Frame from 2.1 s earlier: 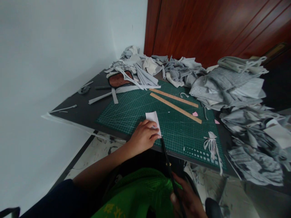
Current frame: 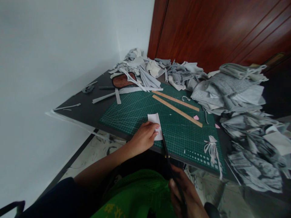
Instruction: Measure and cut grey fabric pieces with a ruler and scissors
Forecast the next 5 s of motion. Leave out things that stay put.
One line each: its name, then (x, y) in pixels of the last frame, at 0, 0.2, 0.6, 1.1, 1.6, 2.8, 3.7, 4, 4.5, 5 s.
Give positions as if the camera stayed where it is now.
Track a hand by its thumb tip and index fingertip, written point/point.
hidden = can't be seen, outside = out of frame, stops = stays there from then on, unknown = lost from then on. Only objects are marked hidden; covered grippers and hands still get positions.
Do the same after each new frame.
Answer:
black tailor scissors: hidden (168, 160) (168, 159) (168, 159) (168, 157) (167, 155) (166, 151) stops

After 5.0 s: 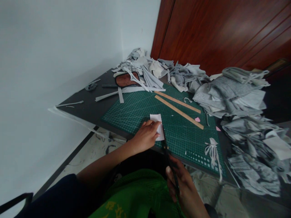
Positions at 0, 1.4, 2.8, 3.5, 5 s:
black tailor scissors: (167, 151) (167, 148) (167, 147) (167, 146) (216, 156)
left hand: (157, 134)/(162, 125) (157, 128)/(163, 126) (158, 128)/(160, 126) (158, 128)/(160, 126) (162, 136)/(162, 125)
right hand: (167, 165)/(166, 157) (167, 161)/(167, 154) (168, 161)/(167, 153) (168, 157)/(167, 152) (217, 162)/(220, 164)

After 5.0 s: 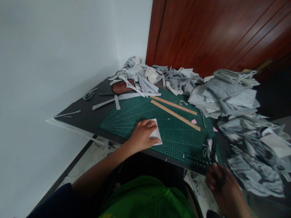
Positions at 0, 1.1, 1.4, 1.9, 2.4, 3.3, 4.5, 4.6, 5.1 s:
black tailor scissors: (214, 159) (206, 129) (212, 126) stops
small light grey fabric rectangle: (156, 132) (167, 110) (168, 108) (173, 108) (175, 105) (174, 107) stops
left hand: (160, 141)/(159, 130) (171, 99)/(167, 104) (171, 97)/(167, 102) (174, 101)/(170, 104) (175, 101)/(170, 107) (176, 105)/(171, 102) (174, 106)/(172, 106) stops
right hand: (216, 165)/(219, 167) (210, 138)/(206, 133) (176, 106)/(180, 98) (177, 106)/(173, 112) (179, 106)/(176, 110) (178, 108)/(177, 110) (180, 107)/(181, 106) (180, 107)/(182, 105) (178, 108)/(178, 107)

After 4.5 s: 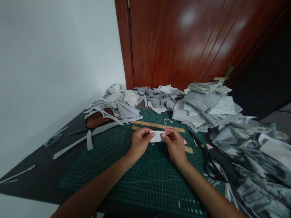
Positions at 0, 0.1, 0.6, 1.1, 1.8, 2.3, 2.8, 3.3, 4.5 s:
left hand: (155, 133)/(154, 133) (155, 133)/(153, 133) (155, 134)/(154, 134) (156, 134)/(153, 133) (155, 133)/(155, 135) (156, 134)/(155, 134) (154, 132)/(152, 133) (155, 133)/(153, 135) (162, 139)/(159, 135)
right hand: (162, 134)/(164, 131) (162, 134)/(165, 129) (160, 135)/(161, 133) (162, 134)/(160, 134) (156, 138)/(160, 131) (159, 138)/(159, 137) (160, 136)/(160, 137) (162, 135)/(159, 136) (158, 137)/(157, 140)

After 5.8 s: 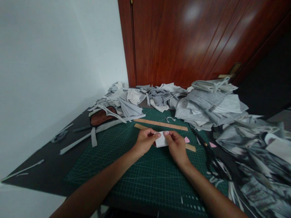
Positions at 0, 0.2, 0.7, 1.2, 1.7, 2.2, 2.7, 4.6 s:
left hand: (163, 134)/(158, 137) (163, 133)/(158, 137) (159, 131)/(155, 135) (161, 131)/(156, 134) (160, 133)/(154, 135) (160, 133)/(159, 138) (162, 141)/(159, 144) (130, 123)/(129, 117)
right hand: (165, 132)/(163, 135) (165, 132)/(164, 134) (155, 140)/(156, 143) (159, 136)/(158, 132) (161, 140)/(158, 141) (162, 136)/(162, 139) (162, 142)/(158, 139) (182, 129)/(184, 123)

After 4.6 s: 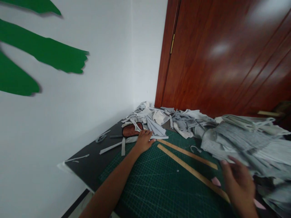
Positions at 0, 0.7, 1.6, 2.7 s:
thin branching grey fabric strip: (137, 127) (137, 127) (146, 133) hidden
left hand: (154, 140)/(154, 134) (135, 125)/(133, 122) (145, 135)/(146, 131) unknown
right hand: (213, 162)/(215, 157) (169, 197)/(164, 195) (168, 188)/(166, 196) (168, 187)/(166, 192)

